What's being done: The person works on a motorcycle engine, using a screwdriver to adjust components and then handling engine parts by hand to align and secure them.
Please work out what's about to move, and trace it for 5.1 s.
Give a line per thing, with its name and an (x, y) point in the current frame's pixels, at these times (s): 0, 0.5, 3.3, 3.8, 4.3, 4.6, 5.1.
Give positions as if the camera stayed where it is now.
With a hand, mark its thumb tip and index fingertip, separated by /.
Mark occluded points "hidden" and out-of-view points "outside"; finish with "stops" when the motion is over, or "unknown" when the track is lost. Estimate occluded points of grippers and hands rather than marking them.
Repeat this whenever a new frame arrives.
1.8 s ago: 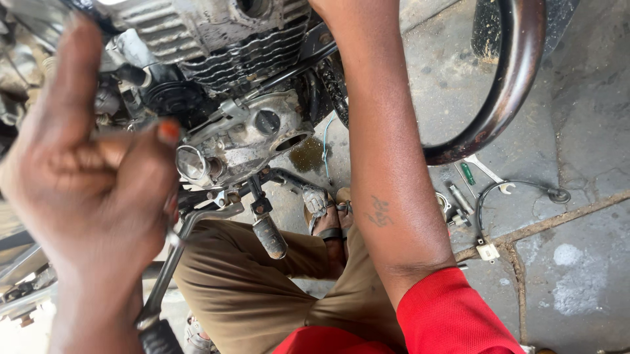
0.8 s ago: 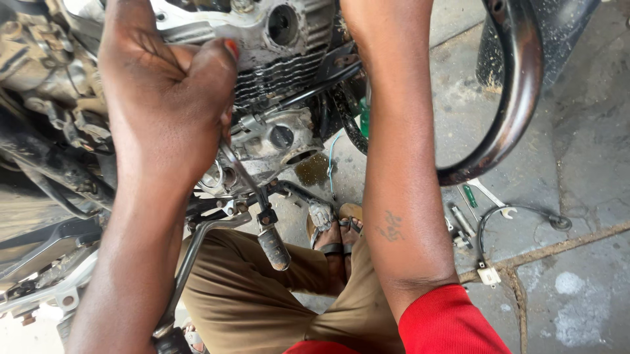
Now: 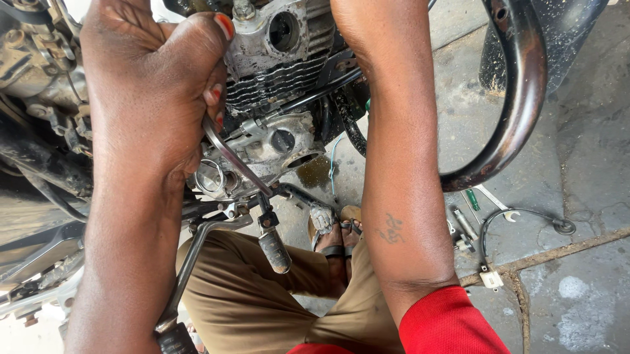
bent metal L-shaped wrench: (212, 136) (211, 134) (186, 99) (205, 104) (218, 120) (215, 123) (205, 118)
left hand: (215, 24)/outside (220, 27)/outside outside (217, 2)/outside (218, 10)/outside (221, 10)/outside outside

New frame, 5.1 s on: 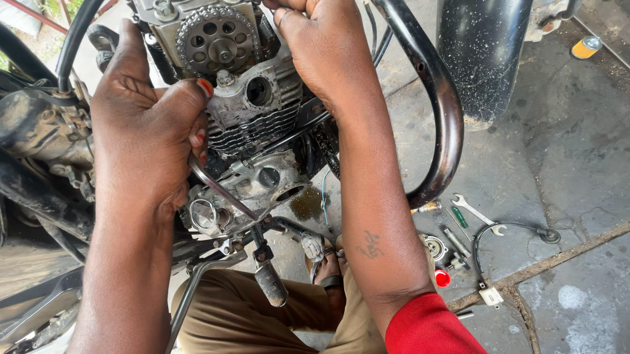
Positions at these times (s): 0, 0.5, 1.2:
left hand: (202, 83)/(146, 2) (203, 85)/(159, 2) (198, 83)/(156, 6)
right hand: (279, 16)/(268, 6) (277, 16)/(272, 18) outside/(287, 11)

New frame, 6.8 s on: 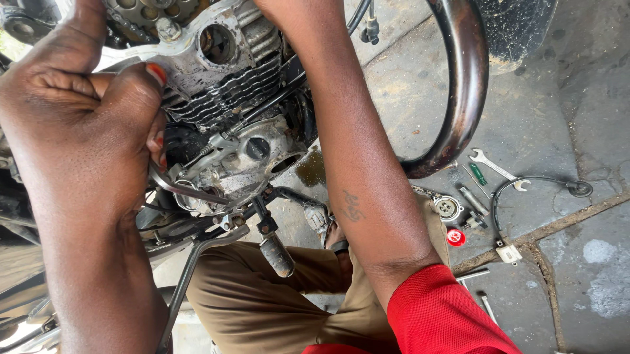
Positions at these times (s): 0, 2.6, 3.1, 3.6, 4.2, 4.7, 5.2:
bent metal L-shaped wrench: (159, 179) (157, 182) (150, 174) (168, 193) (151, 196) stops
left hand: (150, 77)/outside (150, 75)/(153, 124) (143, 65)/(141, 108) (150, 94)/(114, 19) (144, 96)/(99, 28) (141, 95)/(94, 20) (140, 93)/(89, 16)

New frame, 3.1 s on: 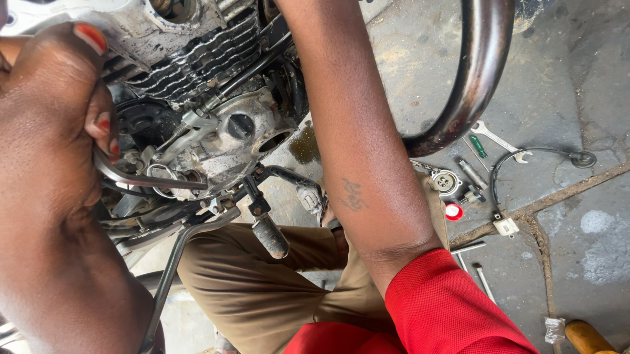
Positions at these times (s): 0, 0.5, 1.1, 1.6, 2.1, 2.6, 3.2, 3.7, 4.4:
bent metal L-shaped wrench: (106, 170) (130, 192) (111, 195) (106, 191) (110, 190) (105, 183) (109, 165) (114, 151) (114, 146)
green-handled screwdriver: hidden hidden hidden hidden hidden hidden (265, 117) (252, 118) (262, 112)
left hand: (83, 37)/(87, 91) (96, 74)/outside (90, 77)/outside (84, 75)/outside (83, 73)/outside (61, 65)/outside (9, 62)/outside (16, 56)/outside (21, 50)/outside

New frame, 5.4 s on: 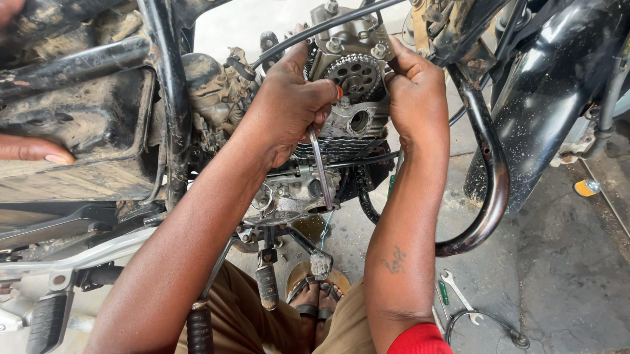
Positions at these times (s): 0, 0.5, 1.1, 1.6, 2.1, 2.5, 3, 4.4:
bent metal L-shaped wrench: (314, 143) (313, 143) (319, 150) (314, 152) (314, 154) (309, 155) (308, 150) (310, 179)
green-handled screwdriver: (392, 183) (391, 181) (377, 184) (376, 181) (377, 183) (385, 183) hidden (390, 181)
left hand: (334, 93)/(310, 49) (336, 94)/(318, 49) (337, 97)/(299, 42) (332, 98)/(304, 40) (337, 101)/(305, 39) (336, 104)/(334, 55) (332, 86)/(332, 93) (334, 122)/(344, 75)
right hand: (388, 78)/(383, 30) (391, 77)/(392, 31) (391, 73)/(390, 30) (397, 80)/(392, 38) (393, 82)/(385, 44) (395, 83)/(386, 62) (377, 78)/(400, 77) (381, 80)/(393, 85)

